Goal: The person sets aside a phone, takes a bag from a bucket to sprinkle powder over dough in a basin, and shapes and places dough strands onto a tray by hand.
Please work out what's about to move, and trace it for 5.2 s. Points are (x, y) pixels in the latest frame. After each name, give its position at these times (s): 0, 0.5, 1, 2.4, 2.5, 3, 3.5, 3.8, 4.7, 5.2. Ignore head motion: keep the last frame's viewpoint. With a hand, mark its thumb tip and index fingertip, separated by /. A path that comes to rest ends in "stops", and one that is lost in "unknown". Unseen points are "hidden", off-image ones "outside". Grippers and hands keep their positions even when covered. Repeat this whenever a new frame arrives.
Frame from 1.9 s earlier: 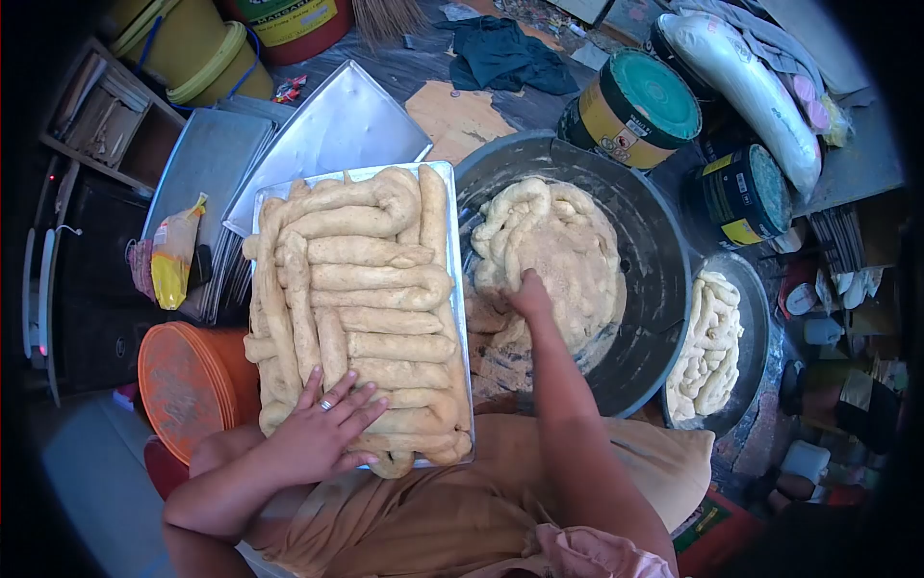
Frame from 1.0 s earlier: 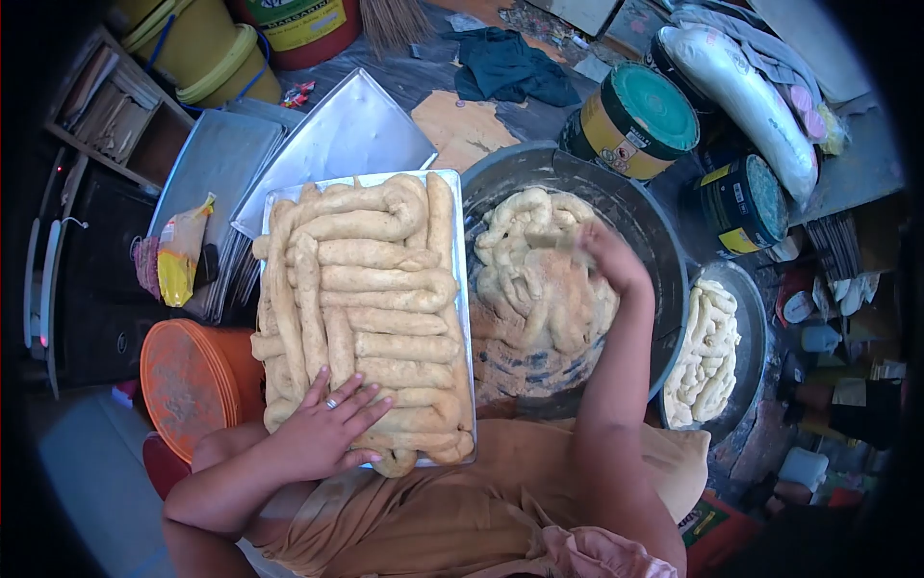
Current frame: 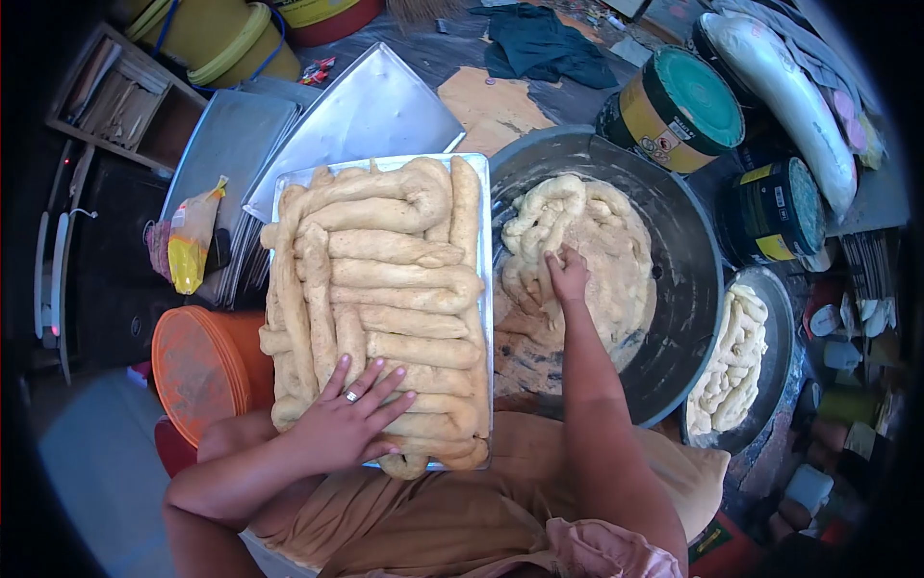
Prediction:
long dough strand: (552, 241) (555, 263) (557, 249) (589, 285) (585, 285) (588, 252) (588, 258) (595, 260) (618, 270) (618, 270)
left hand: (394, 453)/(410, 397) (395, 453)/(408, 398) (391, 457)/(407, 403) (396, 470)/(407, 413) stops
right hand: (545, 255)/(563, 249) (562, 275)/(564, 271) (555, 254)/(577, 241) (552, 261)/(579, 243) (542, 257)/(558, 243) (630, 293)/(632, 270) (587, 299)/(604, 279) (529, 260)/(545, 233) (497, 299)/(494, 281) (505, 248)/(506, 244)

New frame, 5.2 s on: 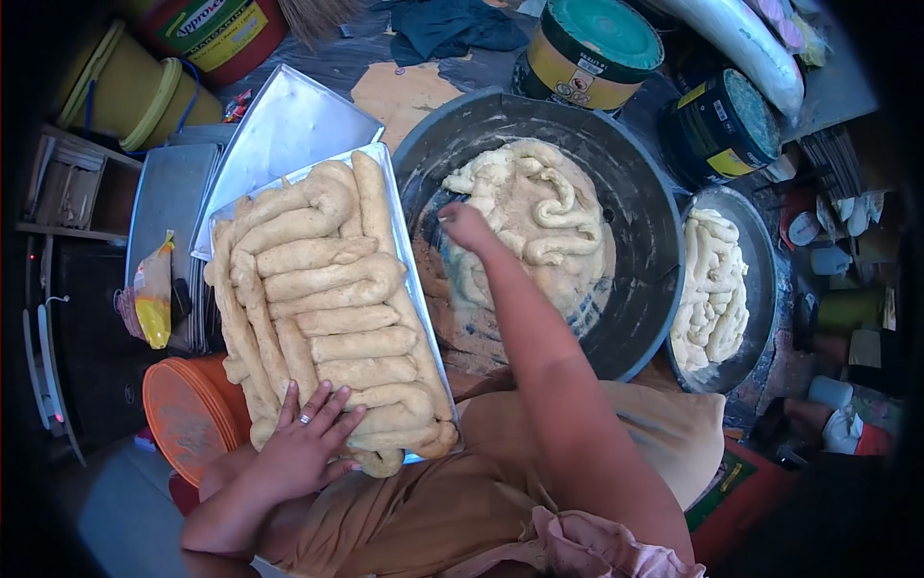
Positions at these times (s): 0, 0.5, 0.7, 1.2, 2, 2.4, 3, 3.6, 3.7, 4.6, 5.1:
long dough strand: (563, 223) (563, 223) (563, 223) (563, 223) (563, 223) (563, 223) (563, 223) (561, 219) (562, 218) (553, 243) (543, 270)
right hand: (438, 227)/(440, 224) (448, 266)/(445, 257) (496, 213)/(506, 200) (427, 315)/(420, 295) (526, 326)/(543, 318) (502, 319)/(500, 313) (607, 186)/(602, 178) (575, 239)/(589, 230) (557, 231)/(572, 220) (552, 241)/(571, 230) (542, 258)/(541, 240)

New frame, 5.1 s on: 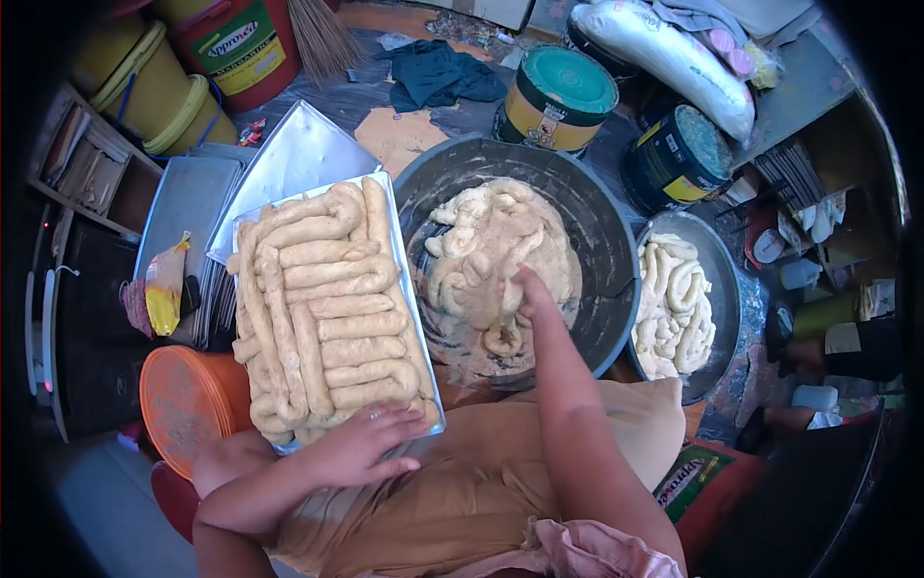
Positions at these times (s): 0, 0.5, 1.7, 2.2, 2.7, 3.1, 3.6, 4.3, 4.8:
long dough strand: (513, 282) (547, 273) (507, 214) (290, 238) (214, 255) (309, 260) (332, 255) (327, 329) (302, 336)
left hand: (416, 467)/(427, 424) (590, 327)/(569, 276) unknown
right hand: (512, 273)/(512, 259) (563, 218)/(542, 188) (463, 367)/(468, 352) unknown

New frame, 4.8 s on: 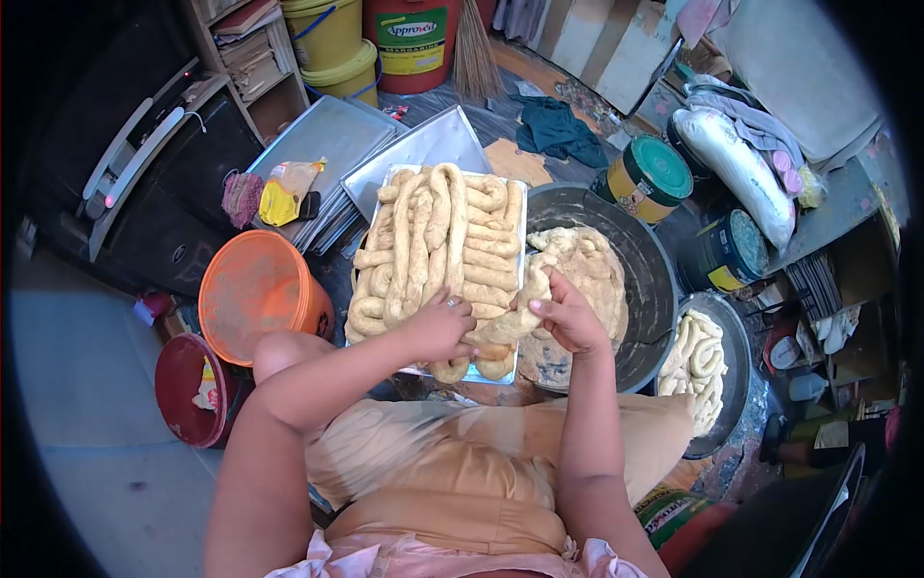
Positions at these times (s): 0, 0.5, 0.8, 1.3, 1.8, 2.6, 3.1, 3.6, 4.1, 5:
long dough strand: (456, 253) (455, 253) (453, 242) (433, 264) (446, 269) (454, 220) stops
short dough strand: hidden hidden hidden hidden hidden (556, 306) (546, 295) (548, 311) (552, 326) (555, 314)
left hand: (472, 358)/(473, 314) (460, 349)/(448, 328) (415, 235)/(398, 213) (420, 228)/(420, 210) (437, 230)/(437, 201) (487, 288)/(490, 253) stops
right hand: (528, 300)/(520, 276) (456, 292)/(485, 264) (430, 284)/(462, 254) (422, 233)/(451, 207) (438, 221)/(461, 200) (569, 298)/(573, 295) (552, 296)/(555, 282) (539, 343)/(543, 333) (575, 311)/(570, 303) (540, 341)/(545, 324)

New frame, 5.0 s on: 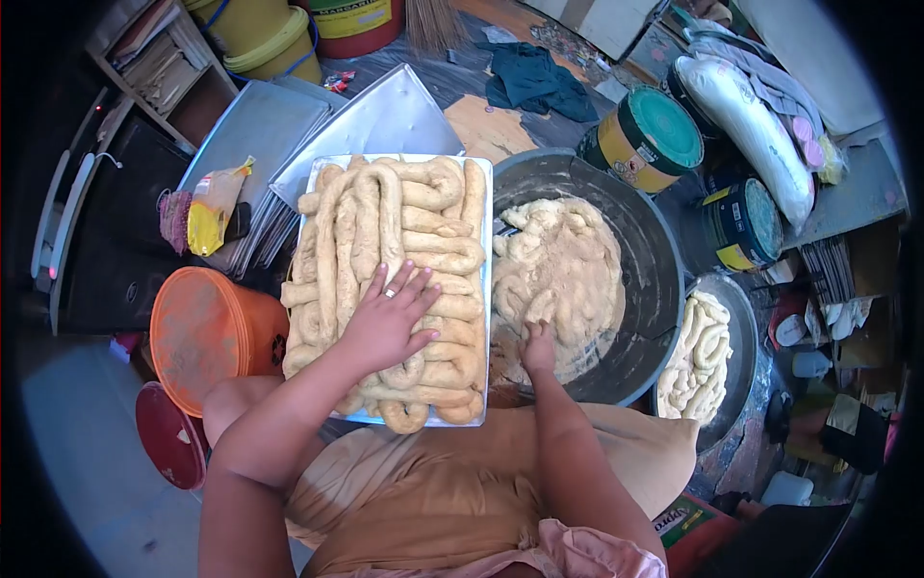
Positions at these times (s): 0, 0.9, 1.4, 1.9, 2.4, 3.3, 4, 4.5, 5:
short dough strand: (539, 311) (427, 257) (429, 231) (418, 209) (415, 203) (412, 224) stops
medium dough strand: hidden hidden hidden hidden hidden (540, 312) (588, 251) (640, 276) (551, 296)
left hand: (435, 335)/(436, 287) (381, 289)/(376, 249) (436, 350)/(445, 296) (437, 313)/(423, 269) (366, 257)/(358, 239) (461, 378)/(467, 322) (457, 379)/(465, 324) unknown
right hand: (523, 342)/(528, 322) (449, 282)/(451, 261) (422, 210)/(440, 188) (410, 193)/(414, 174) (387, 254)/(408, 205) (530, 314)/(528, 321) (617, 238)/(605, 229) (636, 302)/(632, 282) (517, 358)/(530, 344)

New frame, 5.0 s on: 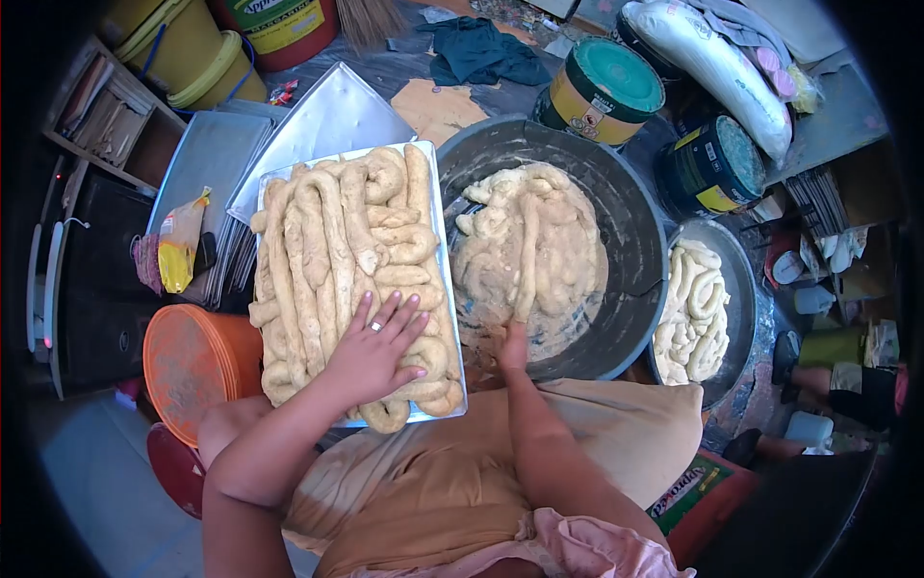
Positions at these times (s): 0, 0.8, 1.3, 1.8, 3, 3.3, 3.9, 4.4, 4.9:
medium dough strand: (527, 267) (527, 272) (523, 260) (526, 254) (535, 302) (390, 273) (381, 251) (385, 263) (391, 272)
right hand: (501, 337)/(513, 319) (547, 246)/(563, 236) (504, 306)/(520, 277) (498, 313)/(513, 305) (655, 540)/(641, 447) (404, 402)/(388, 353) (395, 387)/(383, 336) (390, 383)/(380, 328) (386, 369)/(402, 315)

